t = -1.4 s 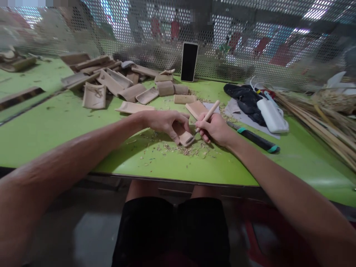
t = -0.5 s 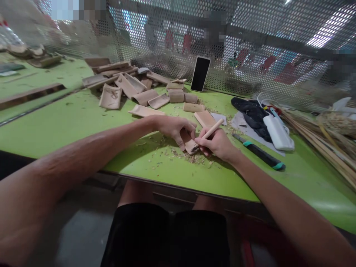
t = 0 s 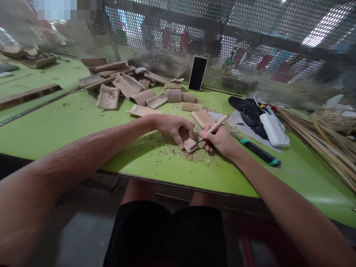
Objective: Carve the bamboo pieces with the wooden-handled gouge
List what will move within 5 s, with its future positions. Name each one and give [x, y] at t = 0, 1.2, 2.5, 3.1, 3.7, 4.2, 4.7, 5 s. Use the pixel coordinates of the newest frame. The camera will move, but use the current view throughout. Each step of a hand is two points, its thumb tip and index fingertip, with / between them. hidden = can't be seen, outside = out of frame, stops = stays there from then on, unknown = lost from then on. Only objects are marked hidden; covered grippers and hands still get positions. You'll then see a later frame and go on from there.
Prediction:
wooden-handled gouge: [212, 129] [211, 130] [210, 130] [206, 132] [206, 132] [211, 129] [218, 125] [207, 132]
right hand: [198, 133]/[205, 136] [194, 135]/[201, 139] [193, 138]/[202, 140] [191, 139]/[199, 141] [189, 141]/[199, 143] [194, 137]/[203, 139] [202, 131]/[210, 134] [190, 140]/[199, 142]

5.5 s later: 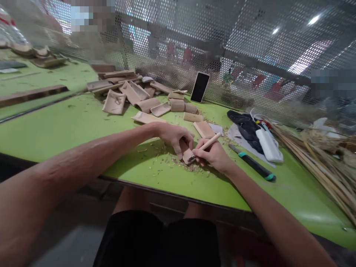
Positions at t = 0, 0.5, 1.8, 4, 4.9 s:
wooden-handled gouge: [206, 145] [207, 146] [209, 145] [227, 138] [225, 138]
small curved bamboo piece: [187, 153] [187, 152] [187, 153] hidden [194, 122]
right hand: [190, 152]/[198, 153] [191, 152]/[200, 154] [193, 153]/[198, 154] [214, 137]/[211, 137] [213, 137]/[207, 134]

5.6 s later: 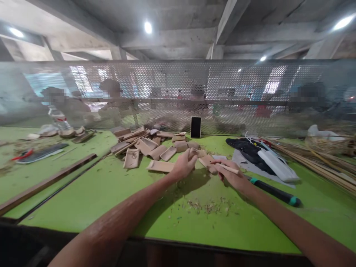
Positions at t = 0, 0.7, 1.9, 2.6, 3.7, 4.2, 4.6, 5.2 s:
wooden-handled gouge: [226, 168] [208, 174] [212, 170] [219, 167] [214, 167] [216, 166] [215, 165] [217, 170]
small curved bamboo piece: [192, 155] [192, 162] [193, 160] [201, 166] [199, 163] [198, 160] [196, 159] [198, 163]
left hand: [197, 156]/[195, 157] [196, 156]/[193, 150] [198, 162]/[191, 152] [206, 170]/[202, 167] [207, 169]/[203, 169] [204, 165]/[199, 168] [201, 159]/[199, 163] [202, 164]/[200, 171]
right hand: [214, 165]/[210, 164] [203, 169]/[198, 164] [207, 168]/[203, 164] [213, 162]/[211, 158] [210, 164]/[209, 165] [209, 163]/[208, 164] [210, 162]/[208, 155] [210, 164]/[211, 166]

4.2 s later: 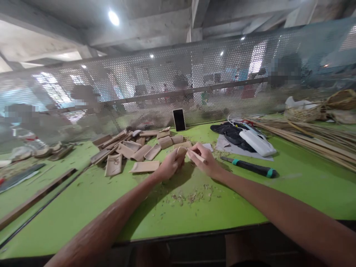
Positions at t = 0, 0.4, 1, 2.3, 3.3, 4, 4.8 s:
wooden-handled gouge: [196, 155] [194, 154] [196, 159] [208, 151] [204, 154] stops
small curved bamboo piece: [180, 153] [178, 152] [180, 156] [184, 160] [182, 158] [180, 157] [178, 156]
left hand: [186, 156]/[183, 160] [182, 151]/[182, 156] [184, 155]/[184, 163] [188, 161]/[186, 168] [186, 158]/[186, 160] [184, 158]/[188, 153] [181, 156]/[182, 152]
right hand: [189, 153]/[189, 155] [189, 152]/[187, 146] [188, 155]/[190, 157] [196, 143]/[195, 156] [196, 148]/[196, 154] stops

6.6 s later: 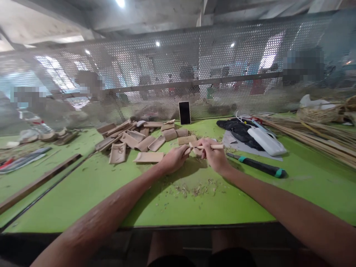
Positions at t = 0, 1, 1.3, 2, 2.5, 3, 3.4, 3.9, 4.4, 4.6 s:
wooden-handled gouge: [209, 147] [207, 152] stops
right hand: [201, 139]/[200, 150] [195, 147]/[196, 155] [195, 149]/[196, 156] [195, 147]/[195, 152] [195, 147]/[196, 153] [194, 150]/[197, 157] stops

